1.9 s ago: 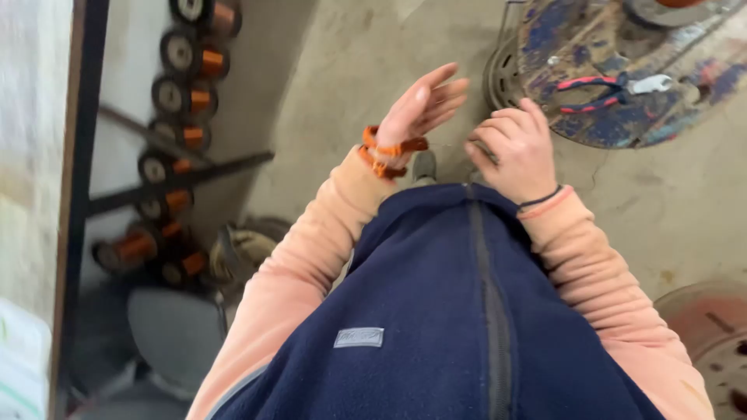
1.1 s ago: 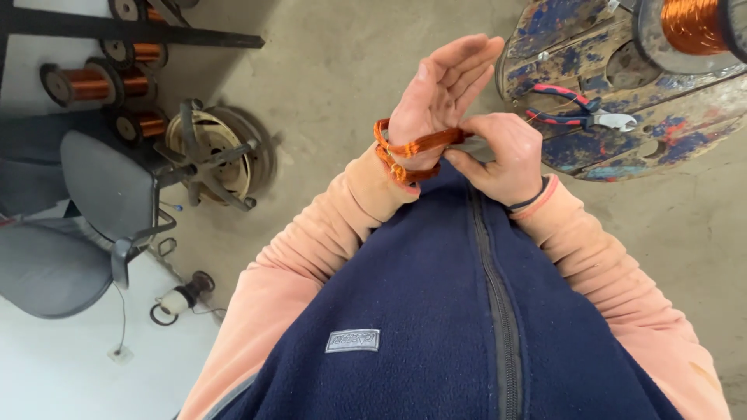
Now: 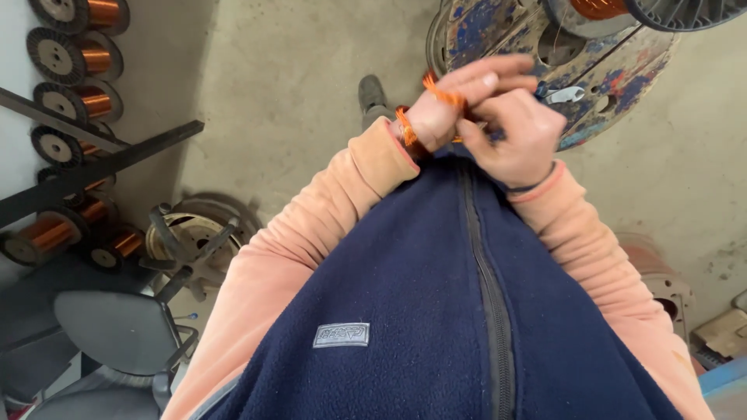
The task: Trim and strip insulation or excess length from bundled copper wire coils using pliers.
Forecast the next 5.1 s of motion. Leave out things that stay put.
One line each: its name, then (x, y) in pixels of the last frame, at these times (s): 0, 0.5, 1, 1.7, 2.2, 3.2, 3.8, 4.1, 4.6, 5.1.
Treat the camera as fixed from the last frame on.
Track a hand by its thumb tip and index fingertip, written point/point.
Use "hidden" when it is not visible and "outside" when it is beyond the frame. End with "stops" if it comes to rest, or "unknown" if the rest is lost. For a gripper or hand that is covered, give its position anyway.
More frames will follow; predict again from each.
red and blue cutting pliers: (549, 94) (549, 94) (549, 94) (549, 94) (590, 119) (652, 134) (566, 87) (571, 61) (563, 61) (545, 97)
copper wire coil: (446, 98) (456, 118) (478, 108) (480, 106) (530, 134) (515, 101) (461, 69) (449, 68) (445, 68) (458, 73)
copper wire coil: (409, 132) (399, 134) (376, 150) (415, 152) (450, 156) (395, 141) (374, 154) stops
left hand: (491, 78)/(525, 62) (489, 135)/(507, 125) (473, 131)/(502, 108) (482, 123)/(502, 88) (528, 165)/(557, 127) (501, 123)/(536, 72) (477, 116)/(486, 108) (478, 113)/(472, 105) (478, 108)/(473, 102) (480, 118)/(480, 111)
right hand: (467, 115)/(487, 113) (456, 155)/(443, 89) (472, 146)/(470, 76) (569, 146)/(641, 72) (550, 131)/(591, 107) (626, 153)/(617, 107) (595, 92)/(589, 46) (608, 36)/(589, 2) (598, 36)/outside (574, 89)/(563, 74)

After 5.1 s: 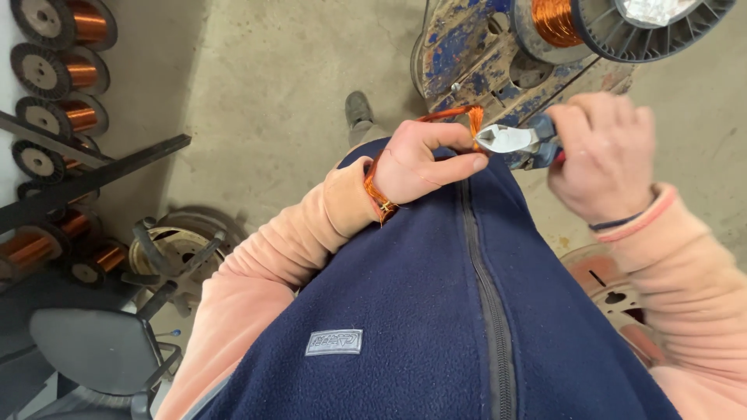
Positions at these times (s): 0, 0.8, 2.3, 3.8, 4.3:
red and blue cutting pliers: (536, 140) (516, 134) (506, 137) (508, 129) (512, 136)
copper wire coil: (458, 121) (449, 114) (443, 114) (436, 115) (445, 116)
left hand: (479, 164)/(478, 156) (472, 152)/(461, 149) (469, 154)/(459, 149) (470, 153)/(459, 150) (474, 158)/(469, 149)
right hand: (562, 135)/(552, 122) (527, 135)/(526, 103) (509, 140)/(509, 129) (527, 125)/(521, 97) (515, 127)/(527, 112)

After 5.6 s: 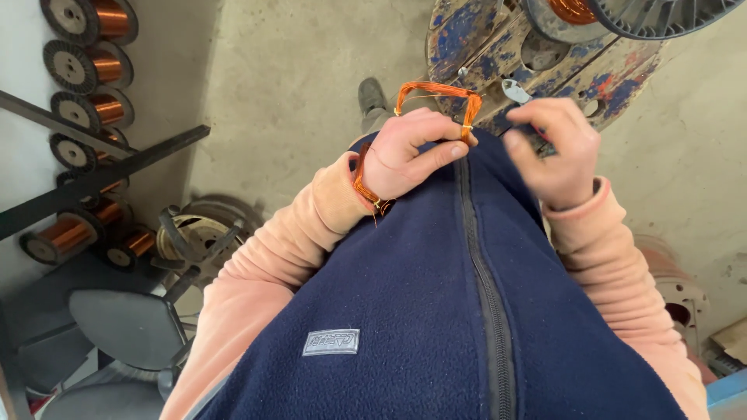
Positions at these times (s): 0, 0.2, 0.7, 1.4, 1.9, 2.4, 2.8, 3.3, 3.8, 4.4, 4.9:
copper wire coil: (440, 107) (441, 110) (445, 115) (449, 121) (450, 123) (460, 124) (459, 127) (464, 131) (463, 145) (481, 153) (491, 151)
left hand: (462, 151)/(470, 142) (463, 157)/(465, 146) (465, 166)/(469, 153) (466, 171)/(466, 163) (466, 170)/(464, 163) (469, 179)/(471, 167) (465, 177)/(468, 164) (463, 180)/(464, 168) (459, 176)/(464, 172) (469, 174)/(469, 177) (471, 172)/(475, 174)
right hand: (511, 134)/(518, 115) (475, 145)/(481, 128) (477, 155)/(483, 140) (482, 163)/(482, 154) (481, 164)/(480, 156) (484, 164)/(485, 137) (485, 157)/(486, 138) (479, 166)/(482, 158) (481, 165)/(487, 157) (493, 171)/(503, 158) (505, 168)/(514, 156)

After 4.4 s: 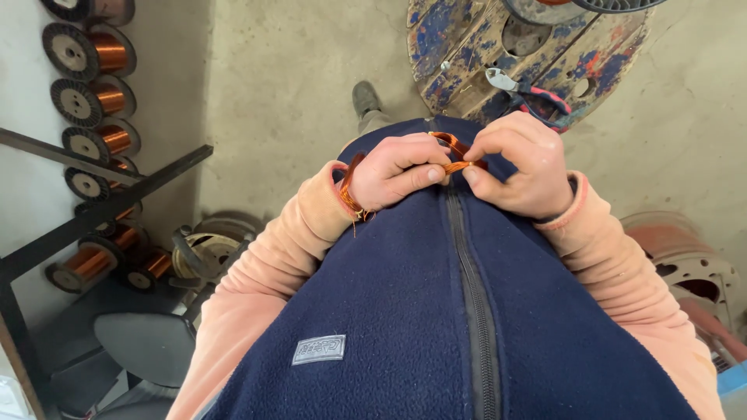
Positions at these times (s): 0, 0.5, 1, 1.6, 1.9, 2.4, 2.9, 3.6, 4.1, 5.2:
red and blue cutting pliers: (528, 96) (528, 96) (528, 96) (528, 96) (528, 96) (528, 96) (540, 85) (540, 146) (590, 152) (505, 132)
copper wire coil: (453, 152) (463, 148) (454, 156) (460, 155) (461, 157) (467, 153) (461, 127) (428, 123) (424, 127) (406, 130)
copper wire coil: (351, 190) (354, 189) (364, 182) (348, 194) (350, 189) (350, 193) (376, 188) (356, 191) (352, 187) (345, 190)
left hand: (441, 174)/(444, 176) (444, 172)/(450, 173) (463, 173)/(468, 144) (443, 179)/(446, 164) (441, 189)/(441, 178) (442, 196)/(456, 172) (475, 173)/(481, 166) (448, 164)/(454, 152) (445, 169)/(449, 157) (435, 164)/(433, 154)
right hand: (469, 167)/(475, 153) (480, 164)/(486, 151) (467, 154)/(476, 144) (462, 162)/(470, 147) (468, 155)/(474, 144) (474, 151)/(480, 140) (523, 113)/(555, 71) (532, 175)/(523, 153) (597, 163)/(581, 132) (522, 124)/(506, 91)

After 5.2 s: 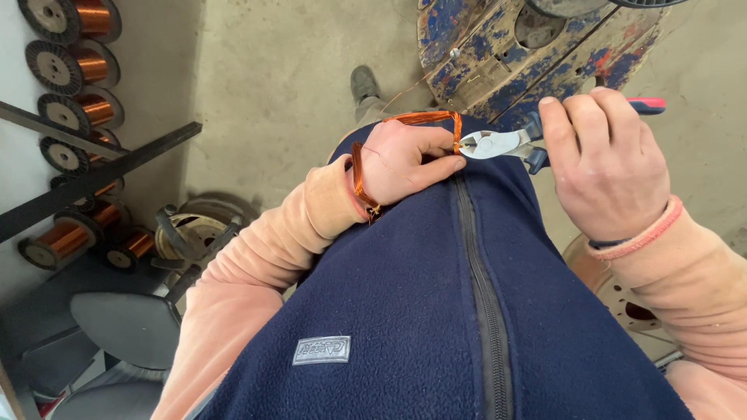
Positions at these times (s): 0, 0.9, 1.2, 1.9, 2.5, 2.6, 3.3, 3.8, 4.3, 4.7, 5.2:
red and blue cutting pliers: (539, 138) (538, 139) (531, 146) (652, 133) (551, 126) (548, 121) (566, 87) (567, 96) stops
copper wire coil: (432, 126) (432, 127) (432, 127) (433, 135) (452, 142) (453, 143) (437, 94) (435, 75) (471, 93) (463, 103) (440, 101)
copper wire coil: (362, 184) (361, 184) (361, 184) (357, 181) (356, 184) (355, 181) (353, 163) (352, 161) (323, 165) (322, 164) (339, 174)
left hand: (460, 164)/(457, 154) (459, 166)/(452, 159) (458, 167)/(453, 160) (450, 176)/(438, 170) (452, 173)/(462, 138) (451, 174)/(465, 144) (420, 102)/(407, 134) (386, 64)/(401, 124) (392, 120)/(431, 119) (423, 129)/(435, 123) (428, 118)/(443, 110)
right hand: (561, 131)/(550, 95) (558, 132)/(547, 95) (560, 133)/(555, 117) (617, 142)/(639, 133) (538, 152)/(547, 124) (535, 145)/(544, 120) (560, 111)/(584, 76) (454, 116)/(463, 60) (466, 86)/(451, 76) (452, 91)/(444, 83) (450, 89)/(452, 72)

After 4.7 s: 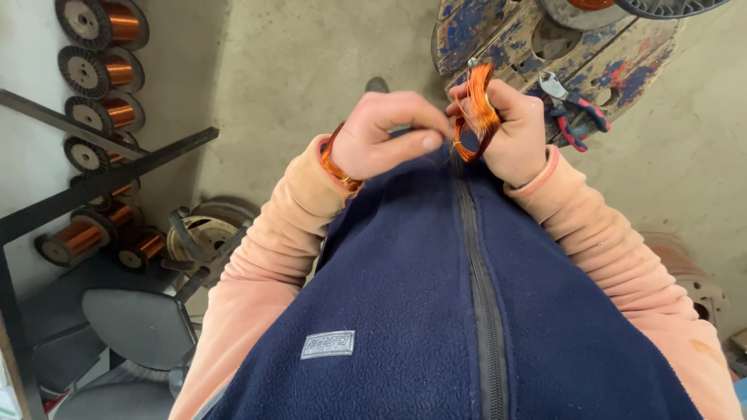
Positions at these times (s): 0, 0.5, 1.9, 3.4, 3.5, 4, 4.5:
red and blue cutting pliers: (572, 108) (572, 108) (572, 108) (563, 99) (563, 105) (531, 174) (478, 149)
copper wire coil: (474, 112) (452, 110) (389, 135) (402, 82) (408, 83) (414, 77) (407, 68)
copper wire coil: (338, 169) (354, 179) (343, 178) (375, 154) (376, 155) (379, 147) (386, 144)
left hand: (435, 136)/(447, 130) (440, 126)/(455, 118) (390, 149)/(412, 133) (428, 70)/(418, 8) (437, 78)/(426, 9) (434, 94)/(443, 22) (425, 76)/(428, 26)
right hand: (463, 101)/(455, 93) (462, 99)/(464, 82) (423, 149)/(415, 101) (551, 120)/(583, 94) (552, 121)/(578, 106) (535, 207)/(522, 179) (491, 187)/(478, 150)

